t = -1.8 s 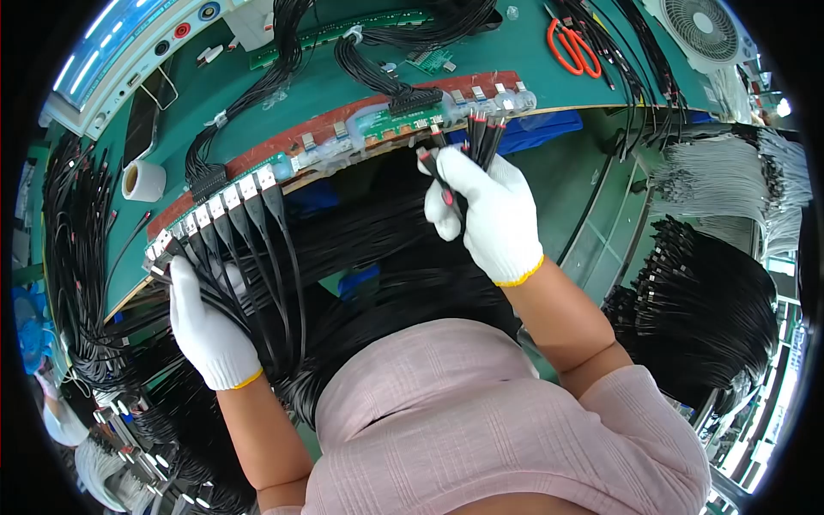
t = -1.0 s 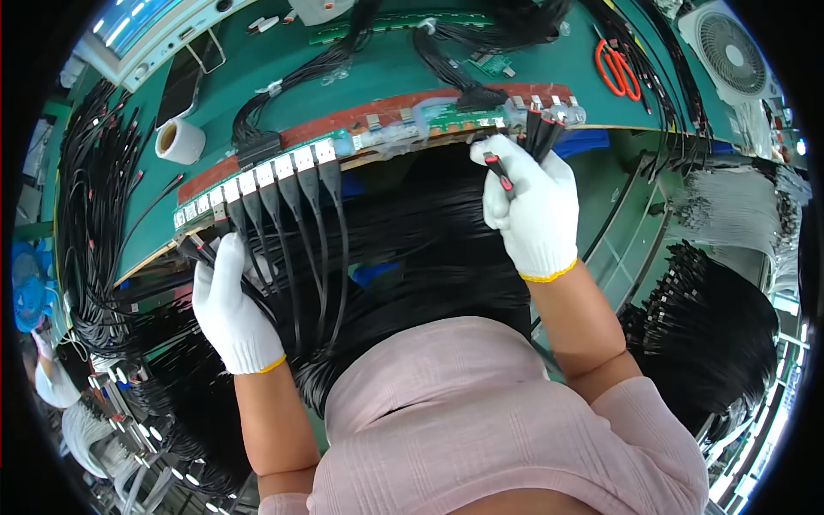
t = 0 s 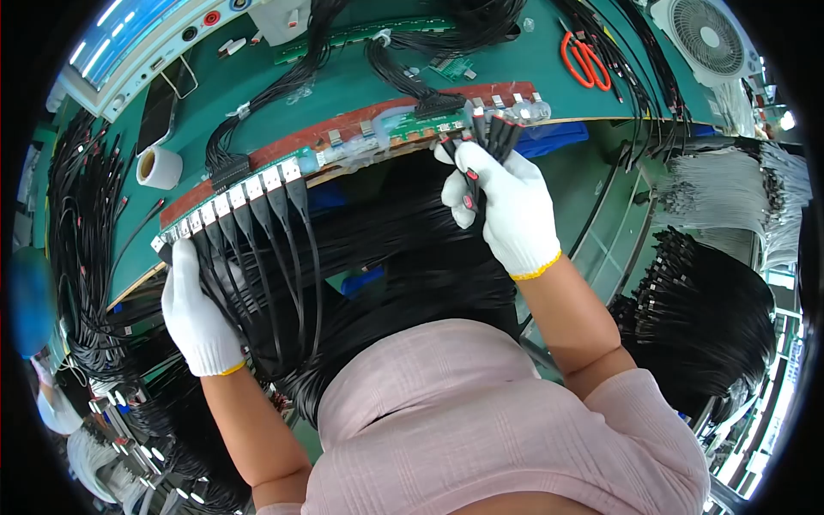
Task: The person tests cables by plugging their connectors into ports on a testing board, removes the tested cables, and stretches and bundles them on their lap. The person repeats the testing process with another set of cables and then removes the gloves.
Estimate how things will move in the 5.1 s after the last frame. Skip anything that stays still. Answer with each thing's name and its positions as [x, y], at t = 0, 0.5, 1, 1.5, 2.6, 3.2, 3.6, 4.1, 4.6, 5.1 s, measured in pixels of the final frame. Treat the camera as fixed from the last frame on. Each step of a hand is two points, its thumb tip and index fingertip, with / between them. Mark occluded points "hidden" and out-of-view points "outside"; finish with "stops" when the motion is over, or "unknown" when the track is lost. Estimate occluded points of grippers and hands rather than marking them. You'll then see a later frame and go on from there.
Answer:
bunch of black USB cables: [342, 337] [340, 337] [318, 351] [336, 346] [354, 317] [358, 330] [367, 327] [355, 325] [364, 315] [352, 323]
left hand: [176, 239]/[200, 233] [171, 259]/[198, 239] [166, 260]/[195, 251] [179, 260]/[199, 247] [117, 190]/[120, 202] [120, 175]/[121, 186] stops
right hand: [467, 145]/[445, 155] [465, 157]/[454, 166] [459, 154]/[460, 164] [473, 155]/[455, 169] [463, 140]/[443, 152] [463, 134]/[444, 149] [475, 147]/[445, 166] [470, 149]/[448, 170] [469, 134]/[446, 155] [458, 148]/[439, 164]

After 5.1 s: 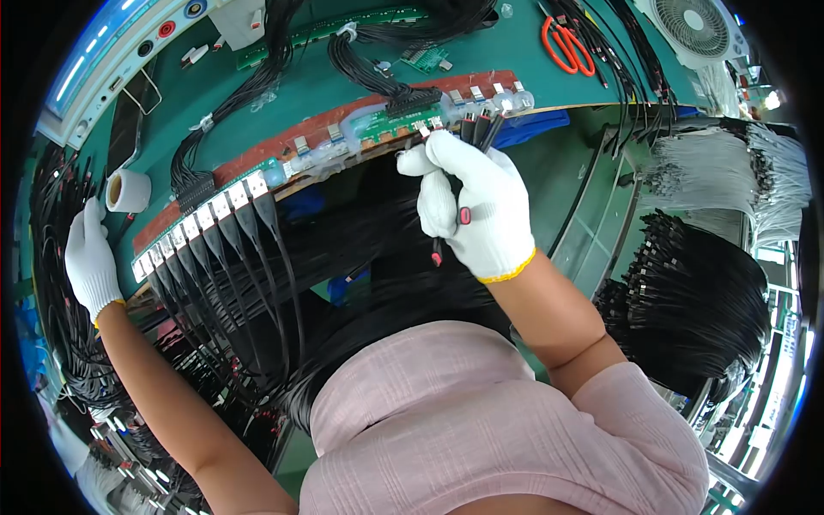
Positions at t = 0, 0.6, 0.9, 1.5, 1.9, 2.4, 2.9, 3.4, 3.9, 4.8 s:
bunch of black USB cables: [335, 342] [346, 338] [335, 344] [345, 336] [342, 341] [340, 344] [342, 345] [351, 346] [343, 342] [337, 357]
left hand: [91, 204]/[96, 209] [91, 203]/[94, 210] [90, 204]/[96, 210] [90, 205]/[95, 211] [88, 203]/[95, 209] [91, 203]/[95, 208] [89, 204]/[94, 210] [90, 203]/[96, 211] [89, 204]/[98, 208] [64, 245]/[84, 236]
right hand: [435, 147]/[416, 165] [443, 157]/[423, 180] [439, 141]/[420, 153] [442, 140]/[423, 156] [451, 137]/[423, 168] [451, 142]/[418, 166] [439, 136]/[430, 164] [463, 128]/[420, 162] [423, 134]/[406, 174] [429, 128]/[406, 175]

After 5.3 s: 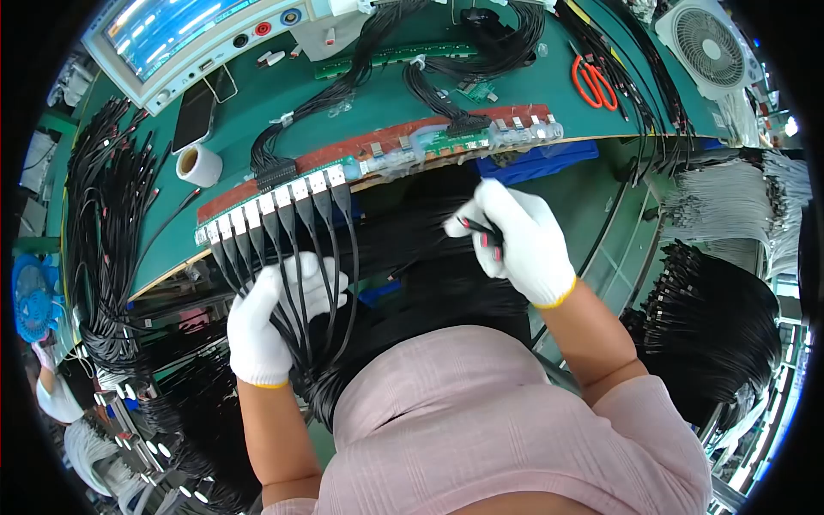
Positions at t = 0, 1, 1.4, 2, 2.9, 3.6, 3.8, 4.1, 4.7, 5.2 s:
bunch of black USB cables: [367, 332] [362, 285] [403, 318] hidden hidden hidden hidden hidden hidden hidden
bunch of black USB cables: hidden hidden hidden [340, 248] [338, 282] [389, 269] [387, 286] [361, 278] [349, 301] [371, 313]
left hand: [265, 269]/[306, 258] [205, 307]/[225, 325] [298, 359]/[307, 358] [301, 411]/[292, 392] [156, 332]/[170, 332] [281, 293]/[288, 263] [288, 310]/[287, 260] [272, 303]/[284, 277] [292, 315]/[317, 292] [264, 327]/[283, 315]
right hand: [488, 181]/[468, 219] [519, 286]/[498, 281] [548, 262]/[551, 257] [336, 260]/[339, 232] [486, 202]/[480, 212] [552, 198]/[554, 188] [416, 324]/[387, 301] [450, 220]/[418, 225] [387, 271]/[367, 271] [461, 260]/[442, 260]

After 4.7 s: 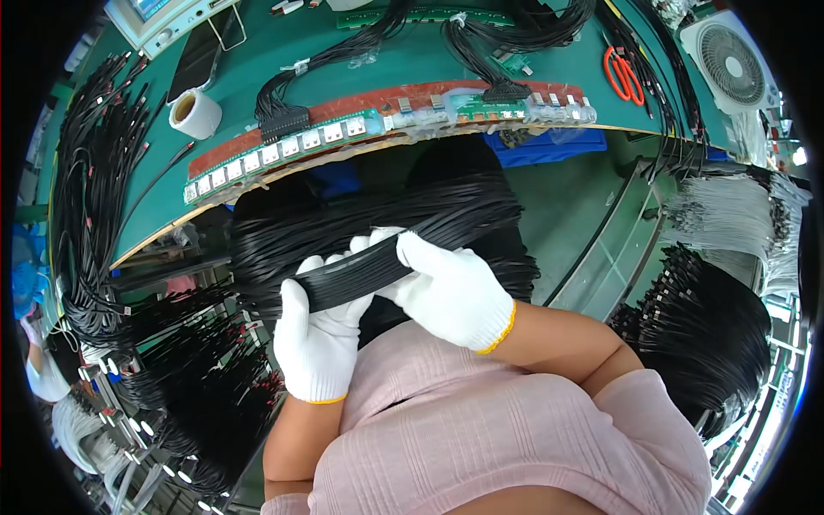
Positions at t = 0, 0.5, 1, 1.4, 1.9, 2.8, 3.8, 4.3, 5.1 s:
bunch of black USB cables: [358, 274] [381, 289] [398, 281] [434, 243] [460, 286] [482, 288] [439, 271] [467, 272] [442, 279]
left hand: [291, 287]/[320, 263] [256, 300]/[279, 287] [182, 323]/[202, 319] [179, 285]/[179, 271] [169, 361]/[169, 352] [176, 330]/[185, 322] [355, 184]/[355, 177] [366, 170]/[356, 166] [337, 182]/[347, 196]
right hand: [404, 243]/[380, 241] [486, 237]/[465, 236] [572, 199]/[549, 204] [645, 186]/[631, 190] [638, 203]/[629, 200] [655, 196]/[642, 192] [518, 155]/[503, 157] [522, 148]/[511, 164] [532, 137]/[516, 146]

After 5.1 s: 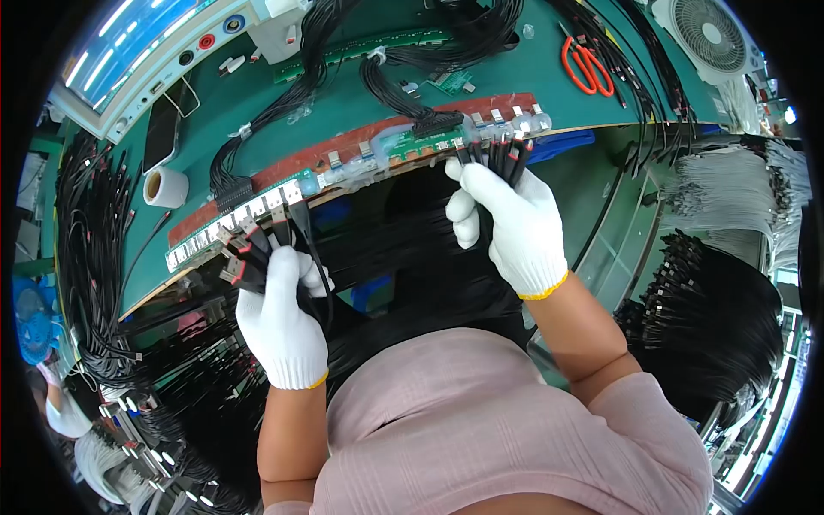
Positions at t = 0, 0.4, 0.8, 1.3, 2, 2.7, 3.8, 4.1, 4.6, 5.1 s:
bunch of black USB cables: [386, 326] [386, 332] [380, 332] [374, 340] [372, 342] [364, 350] [359, 330] [359, 327] [348, 349] [359, 341]
left hand: [282, 246]/[295, 256] [265, 253]/[280, 239] [269, 258]/[274, 253] [264, 255]/[275, 261] [244, 260]/[258, 267] [239, 282]/[251, 269] [229, 269]/[245, 281] [228, 261]/[239, 286] [213, 253]/[238, 276] [211, 276]/[234, 277]
right hand: [469, 167]/[456, 177] [471, 186]/[460, 196] [458, 166]/[437, 184] [461, 161]/[443, 178] [466, 182]/[453, 198] [461, 153]/[444, 169] [458, 180]/[443, 201] [467, 165]/[449, 188] [462, 153]/[441, 177] [462, 169]/[443, 191]

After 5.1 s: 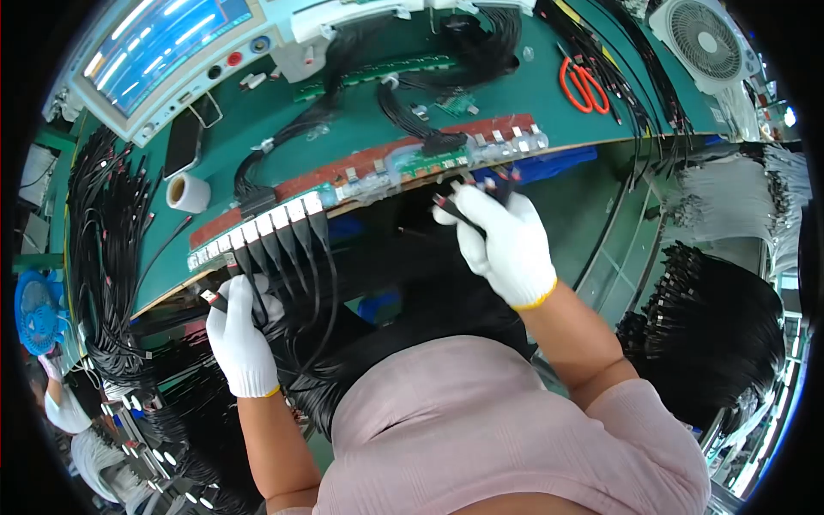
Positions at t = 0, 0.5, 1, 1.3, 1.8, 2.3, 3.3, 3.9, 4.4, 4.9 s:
left hand: [232, 277]/[253, 280] [231, 265]/[245, 266] [209, 278]/[233, 281] [215, 276]/[237, 273] [186, 269]/[223, 262] [191, 266]/[177, 260] [198, 271]/[171, 262] [197, 273]/[171, 264] [197, 277]/[171, 263] [187, 272]/[225, 263]
right hand: [466, 185]/[449, 205] [482, 169]/[458, 186] [473, 169]/[457, 197] [460, 187]/[447, 202] [467, 179]/[456, 194] [476, 177]/[454, 202] [462, 169]/[446, 186] [470, 165]/[453, 202] [466, 164]/[450, 208] [467, 172]/[442, 218]

